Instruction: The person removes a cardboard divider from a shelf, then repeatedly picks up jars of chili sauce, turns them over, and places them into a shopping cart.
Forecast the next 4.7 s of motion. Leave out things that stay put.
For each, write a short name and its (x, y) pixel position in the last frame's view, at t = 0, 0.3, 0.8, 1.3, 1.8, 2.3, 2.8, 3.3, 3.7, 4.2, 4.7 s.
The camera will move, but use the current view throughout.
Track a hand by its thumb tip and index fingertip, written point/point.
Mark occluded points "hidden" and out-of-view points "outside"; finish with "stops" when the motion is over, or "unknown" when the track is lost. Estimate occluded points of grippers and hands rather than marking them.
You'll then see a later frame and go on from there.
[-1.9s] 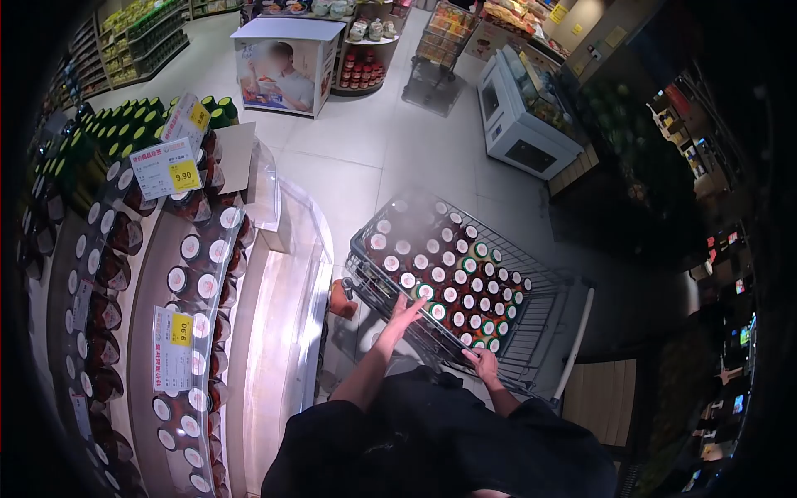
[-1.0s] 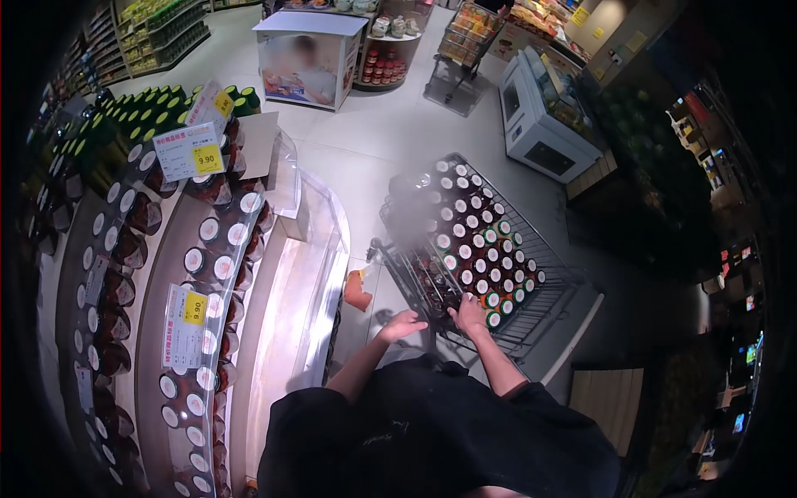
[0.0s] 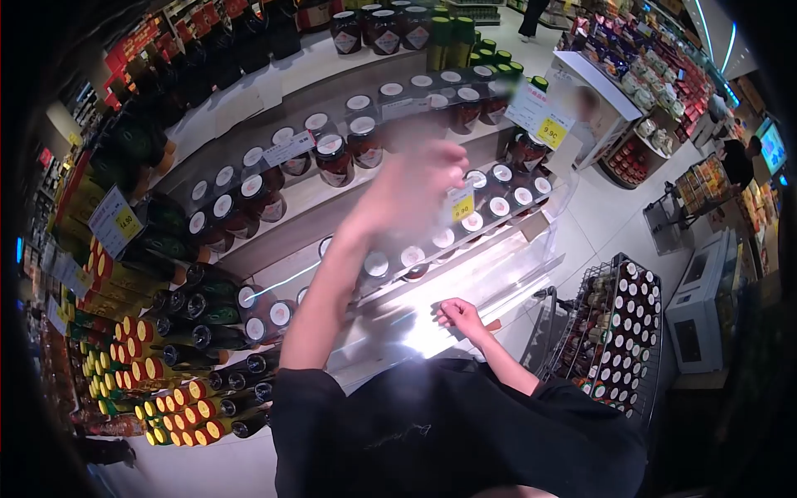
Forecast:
glass jar of red chili sauce: (346, 34) (346, 34) (348, 35) (342, 19) (500, 146) (583, 258) (646, 309) (676, 339) (667, 366) (610, 404) (586, 415)
left hand: (459, 175)/(459, 157) (371, 42)/(369, 38) (357, 20)/(344, 11) outside (520, 109)/(520, 108) (618, 229)/(612, 227) (675, 270)/(670, 270) (692, 307)/(682, 323) (683, 357)/(678, 348) (609, 406)/(623, 402) (597, 416)/(603, 417)
right hand: (443, 306)/(439, 308) (447, 306)/(439, 303) (506, 318)/(499, 317) (501, 306)/(490, 308) (517, 261)/(497, 253) (603, 278)/(572, 252) (653, 335)/(637, 303) (664, 346)/(681, 346) (656, 371)/(671, 377) (605, 414)/(616, 402) (586, 417)/(585, 413)

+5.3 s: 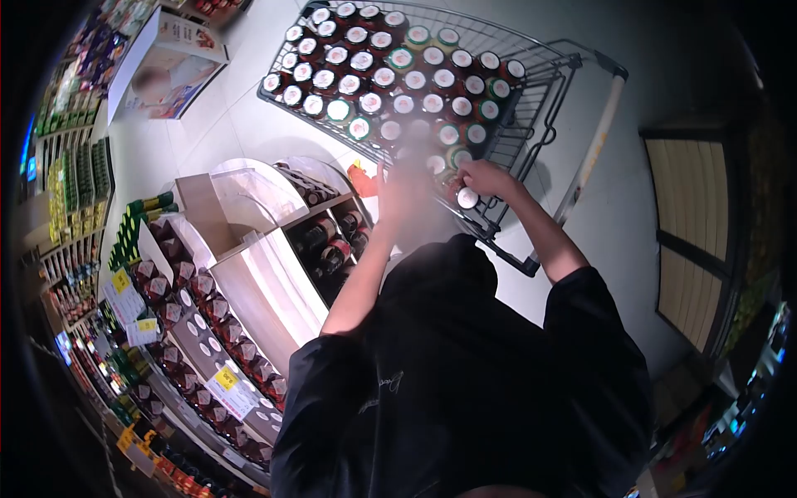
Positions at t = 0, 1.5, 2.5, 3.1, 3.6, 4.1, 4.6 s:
glass jar of red chili sauce: (154, 413) (154, 413) (160, 443) (162, 401) (188, 384) (194, 358) (193, 332)
left hand: (422, 189)/(419, 171) (139, 416)/(135, 412) (145, 433)/(155, 441) (144, 406)/(144, 404) (143, 387)/(158, 369) (138, 357)/(154, 334) (143, 333)/(158, 307)
right hand: (466, 179)/(463, 178) (296, 318)/(296, 307) (308, 329)/(308, 316) (176, 406)/(180, 394) (188, 386)/(187, 404) (198, 362)/(192, 382) (205, 348)/(200, 356)

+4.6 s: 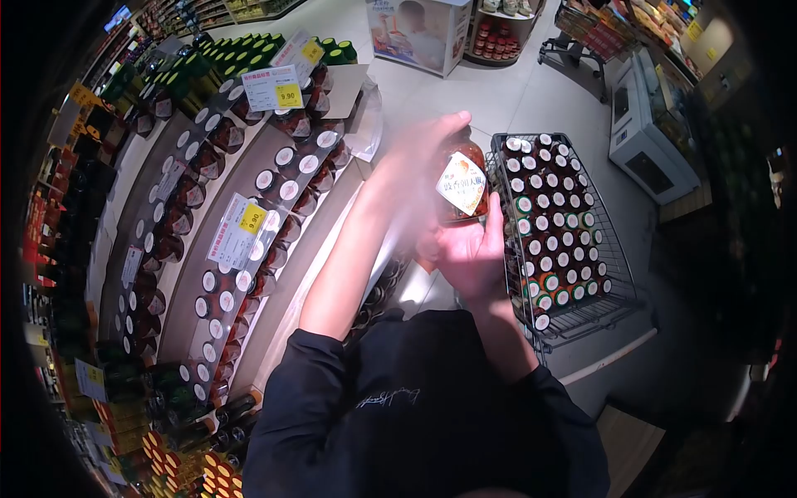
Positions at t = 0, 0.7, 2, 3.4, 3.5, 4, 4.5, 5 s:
glass jar of red chili sauce: (460, 178) (491, 144) (542, 161) (573, 308) (571, 308) (561, 307) stops
left hand: (455, 116)/(462, 131) (476, 104)/(481, 101) (510, 106)/(547, 136) (572, 309)/(587, 300) (565, 310)/(579, 301) (545, 278)/(552, 272) (462, 162)/(464, 153) (172, 140)/(173, 135)
right hand: (494, 202)/(436, 190) (491, 175)/(487, 146) (495, 191)/(551, 168) (557, 310)/(559, 299) (556, 309)/(558, 300) (568, 287)/(570, 283) (470, 219)/(466, 214) (354, 265)/(349, 265)

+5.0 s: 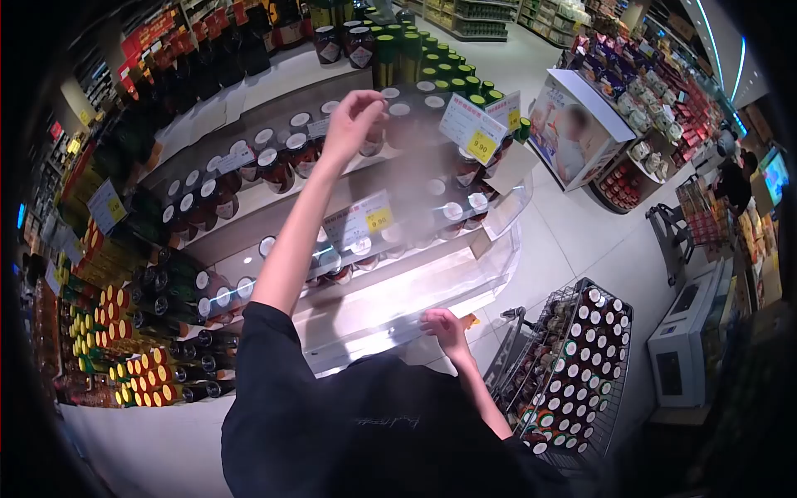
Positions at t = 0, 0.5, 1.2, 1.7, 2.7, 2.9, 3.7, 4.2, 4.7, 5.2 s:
glass jar of red chili sauce: (361, 47) (361, 47) (380, 54) (492, 215) (543, 279) (552, 282) (586, 301) (606, 355) (580, 429) (537, 442)
left hand: (380, 105)/(381, 99) (370, 39)/(352, 28) (392, 28)/(374, 25) (512, 177)/(508, 168) (578, 241)/(571, 242) (575, 228)/(576, 245) (600, 246)/(615, 284) (637, 326)/(630, 332) (577, 430)/(597, 422) (543, 448)/(558, 440)
right hand: (432, 317)/(427, 313) (459, 337)/(457, 335) (454, 305)/(453, 299) (522, 254)/(479, 235) (568, 304)/(533, 279) (563, 308)/(549, 284) (560, 321)/(609, 324) (593, 358)/(624, 365) (582, 431)/(598, 428) (546, 443)/(561, 436)

